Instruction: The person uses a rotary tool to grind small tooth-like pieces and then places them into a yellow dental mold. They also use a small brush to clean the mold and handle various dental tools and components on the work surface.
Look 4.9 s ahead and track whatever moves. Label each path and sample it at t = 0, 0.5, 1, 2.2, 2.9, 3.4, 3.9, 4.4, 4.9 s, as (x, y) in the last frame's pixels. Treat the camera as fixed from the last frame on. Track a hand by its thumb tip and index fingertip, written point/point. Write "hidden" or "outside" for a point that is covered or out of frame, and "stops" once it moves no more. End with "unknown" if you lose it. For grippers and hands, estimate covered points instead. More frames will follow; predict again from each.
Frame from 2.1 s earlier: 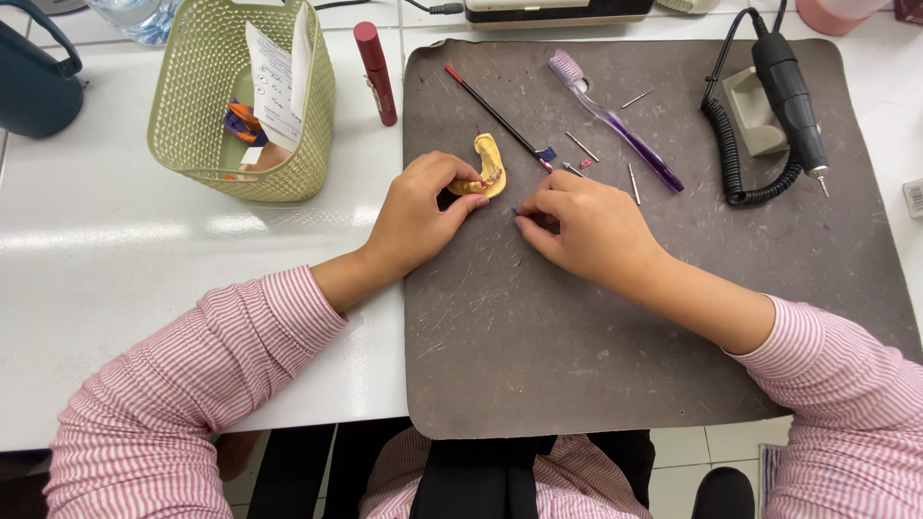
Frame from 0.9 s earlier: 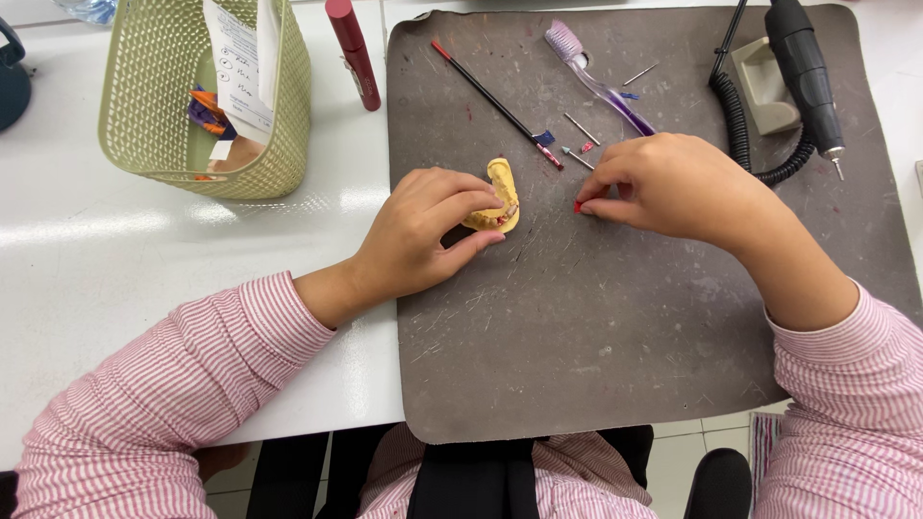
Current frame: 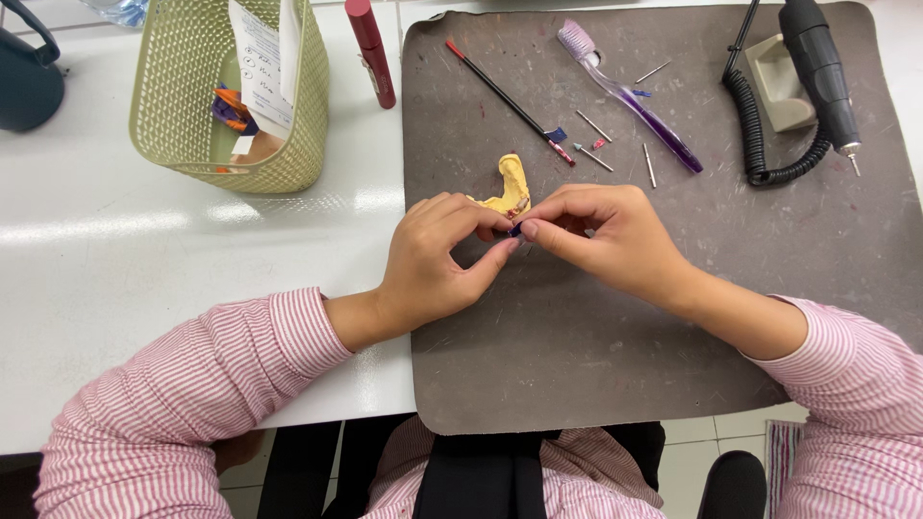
yellow dental mold: (511, 195) (511, 195) (511, 195) (504, 205) (500, 207) stops
small blue articulating paper: (515, 229) (512, 231) (512, 235) (511, 222) (522, 209) (515, 207) (512, 209) (511, 212) (512, 217)
small tooth-like dental crown: (521, 203) (521, 203) (521, 203) hidden (513, 218) (507, 215) (509, 217) (507, 217) hidden
left hand: (506, 245)/(502, 231) (499, 241)/(494, 236) (501, 245)/(498, 238) (501, 230)/(494, 226) (506, 227)/(501, 216) stops
right hand: (535, 233)/(525, 227) (531, 235)/(525, 223) (529, 243)/(527, 231) (530, 227)/(528, 208) (533, 213)/(537, 211) (527, 209)/(528, 208) (525, 210)/(527, 210) (519, 215)/(522, 213) (521, 220)/(523, 217)

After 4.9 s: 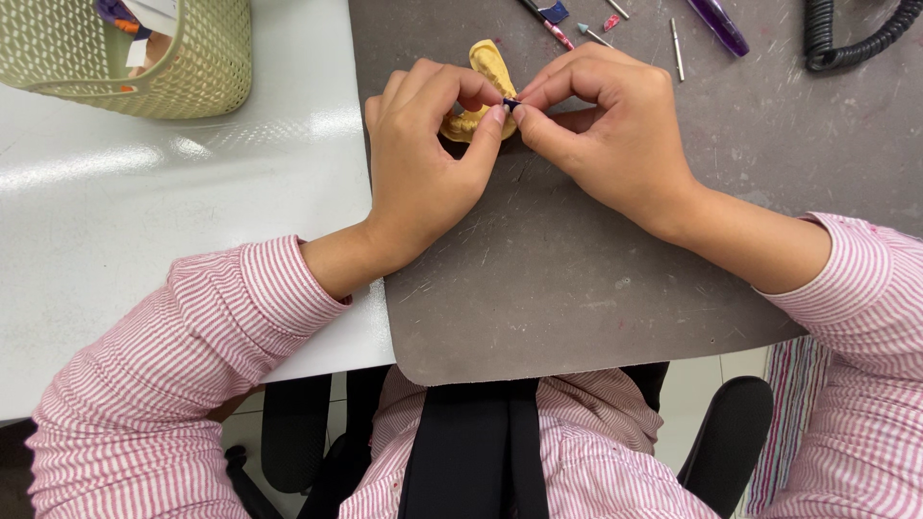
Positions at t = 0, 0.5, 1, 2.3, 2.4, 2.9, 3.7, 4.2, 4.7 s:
right hand: (523, 109)/(526, 103) (523, 110)/(525, 104) (525, 110)/(527, 103) (540, 120)/(543, 114) (540, 113)/(541, 108) (535, 109)/(533, 100) (525, 112)/(534, 105) (534, 115)/(537, 106) (530, 103)/(530, 93)

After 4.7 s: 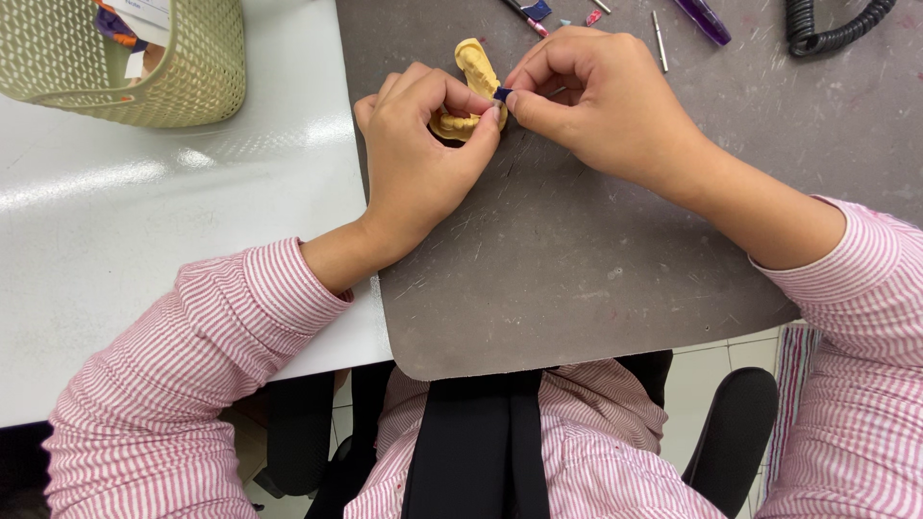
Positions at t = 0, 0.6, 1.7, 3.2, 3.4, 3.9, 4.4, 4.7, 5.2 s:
small blue articulating paper: (502, 94) (502, 101) (500, 93) (497, 101) (499, 101) (501, 100) (505, 102) (510, 108) (500, 66)
small tooth-like dental crown: (496, 104) hidden (494, 99) hidden hidden hidden hidden (496, 97) (478, 93)
left hand: (494, 115)/(478, 121) (496, 114)/(481, 117) (490, 109)/(477, 108) (490, 116)/(475, 106) (491, 115)/(479, 110) (491, 109)/(475, 116) (495, 106)/(477, 115) (490, 107)/(473, 113) (473, 107)/(463, 103)
right hand: (518, 102)/(517, 93) (517, 110)/(523, 102) (516, 99)/(518, 93) (512, 106)/(518, 100) (513, 110)/(518, 102) (509, 108)/(518, 101) (511, 113)/(520, 105) (524, 114)/(535, 101) (519, 108)/(491, 39)

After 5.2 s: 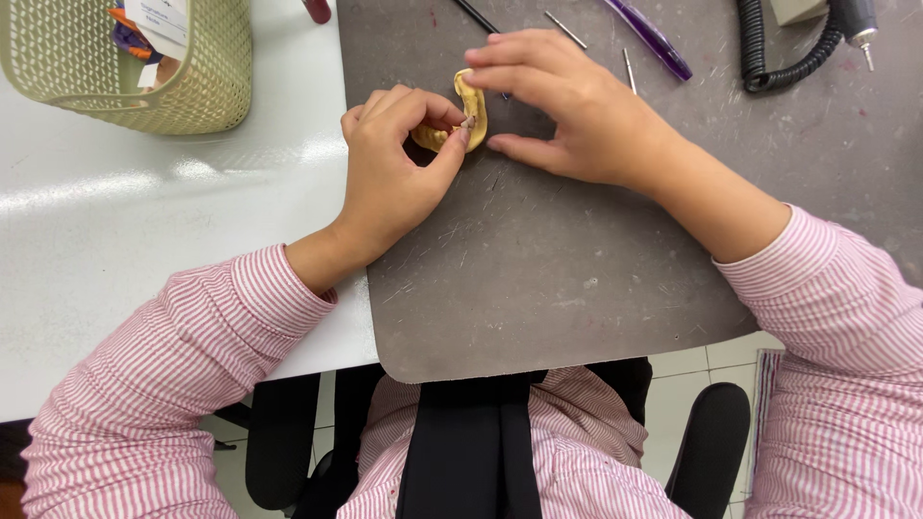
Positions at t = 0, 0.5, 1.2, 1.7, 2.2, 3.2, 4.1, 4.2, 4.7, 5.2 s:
yellow dental mold: (466, 124) (446, 168) (431, 90) stops
small tooth-like dental crown: (469, 123) (437, 114) (424, 116) (430, 105) (436, 102) (441, 160) (537, 269) (539, 274) stops
black rotary tool handpiece: (855, 14) (855, 14) (902, 30) outside outside outside (708, 487) (684, 497) (632, 457) (615, 447)
left hand: (463, 134)/(455, 131) (430, 128)/(432, 122) (420, 133)/(424, 127) (424, 125)/(426, 117) (428, 121)/(432, 110) (432, 180)/(437, 166) (522, 278)/(532, 264) (527, 285)/(540, 273) (531, 296)/(541, 292) (529, 291)/(537, 288)
right hand: (504, 136)/(480, 76) (483, 171)/(466, 141) outside outside outside unknown

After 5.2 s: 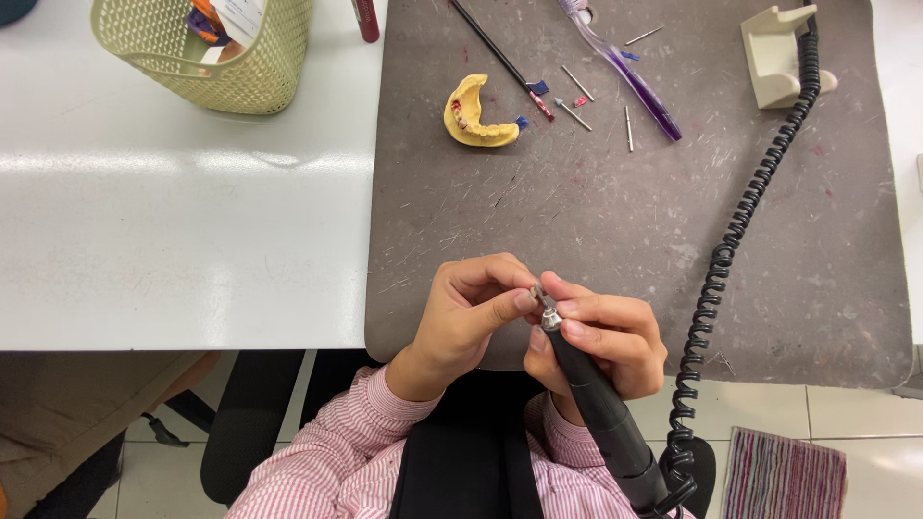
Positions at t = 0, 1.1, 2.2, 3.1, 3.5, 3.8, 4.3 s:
left hand: (529, 300)/(536, 299) (526, 294)/(533, 293) (524, 290)/(528, 287) stops

